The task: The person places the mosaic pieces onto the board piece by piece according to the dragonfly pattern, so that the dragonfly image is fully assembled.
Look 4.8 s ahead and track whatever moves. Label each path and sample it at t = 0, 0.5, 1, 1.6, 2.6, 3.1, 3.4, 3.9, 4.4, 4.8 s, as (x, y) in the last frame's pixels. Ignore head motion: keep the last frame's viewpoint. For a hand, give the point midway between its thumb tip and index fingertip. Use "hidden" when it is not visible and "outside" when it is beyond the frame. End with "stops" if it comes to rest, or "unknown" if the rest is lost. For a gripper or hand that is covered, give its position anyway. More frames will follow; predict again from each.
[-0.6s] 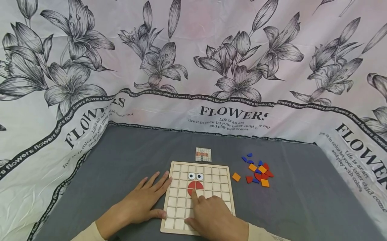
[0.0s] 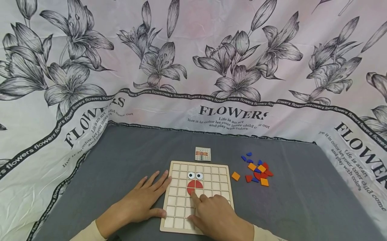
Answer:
red quarter-circle tile: (249, 178) (249, 178) (249, 178) (249, 178) (247, 176) (245, 173) hidden hidden hidden (216, 173)
right hand: (193, 205) (202, 210) (225, 201) (248, 194) (250, 179) (248, 174) (249, 172) (250, 166) (240, 167) (222, 174)

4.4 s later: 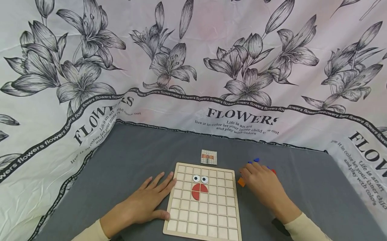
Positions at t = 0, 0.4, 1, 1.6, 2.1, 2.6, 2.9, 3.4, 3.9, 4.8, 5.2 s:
red quarter-circle tile: hidden (222, 178) (204, 196) stops
right hand: (247, 173) (229, 180) (211, 197) (211, 197) (209, 199) (208, 204) (208, 206) (209, 204) (216, 199) (244, 185) (242, 183)

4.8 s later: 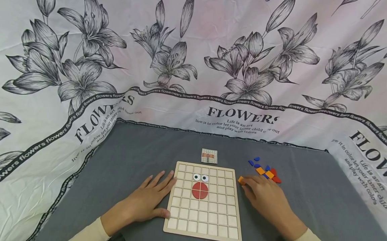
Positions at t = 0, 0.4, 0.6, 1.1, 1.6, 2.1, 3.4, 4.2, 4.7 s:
orange square tile: (241, 180) (240, 181) (240, 179) (237, 173) (203, 176) (189, 182) stops
right hand: (245, 183) (242, 182) (243, 179) (240, 173) (206, 178) (192, 181) (189, 186) (210, 178) (245, 176)

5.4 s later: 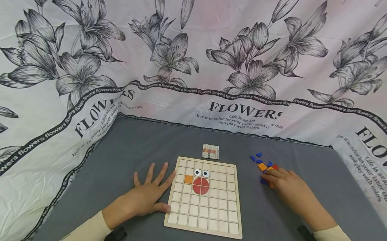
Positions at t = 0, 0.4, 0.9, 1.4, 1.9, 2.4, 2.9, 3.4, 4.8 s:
red quarter-circle tile: hidden hidden (263, 175) (261, 173) (255, 172) (231, 171) (194, 178) (180, 177) (178, 180)
right hand: (268, 180) (270, 179) (266, 175) (263, 171) (259, 172) (233, 170) (201, 177) (187, 178) (183, 179)

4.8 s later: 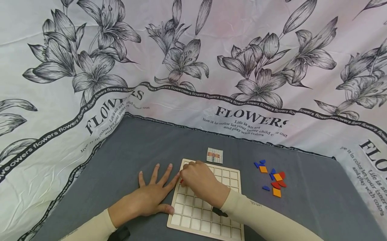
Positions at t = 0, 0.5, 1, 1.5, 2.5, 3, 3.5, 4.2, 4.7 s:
right hand: (187, 181) (191, 180) (206, 176) (233, 180) (274, 199) (277, 197) (276, 196) (275, 193) (280, 193)

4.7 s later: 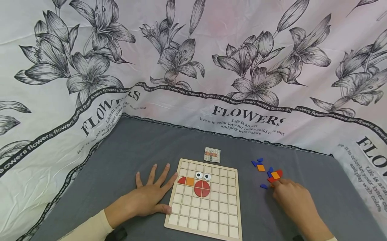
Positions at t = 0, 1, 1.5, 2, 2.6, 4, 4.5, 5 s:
orange square tile: (272, 187) (216, 193) (189, 193) stops
right hand: (278, 191) (221, 194) (196, 192) (194, 190) (192, 192) (199, 195) (221, 189) (247, 188)

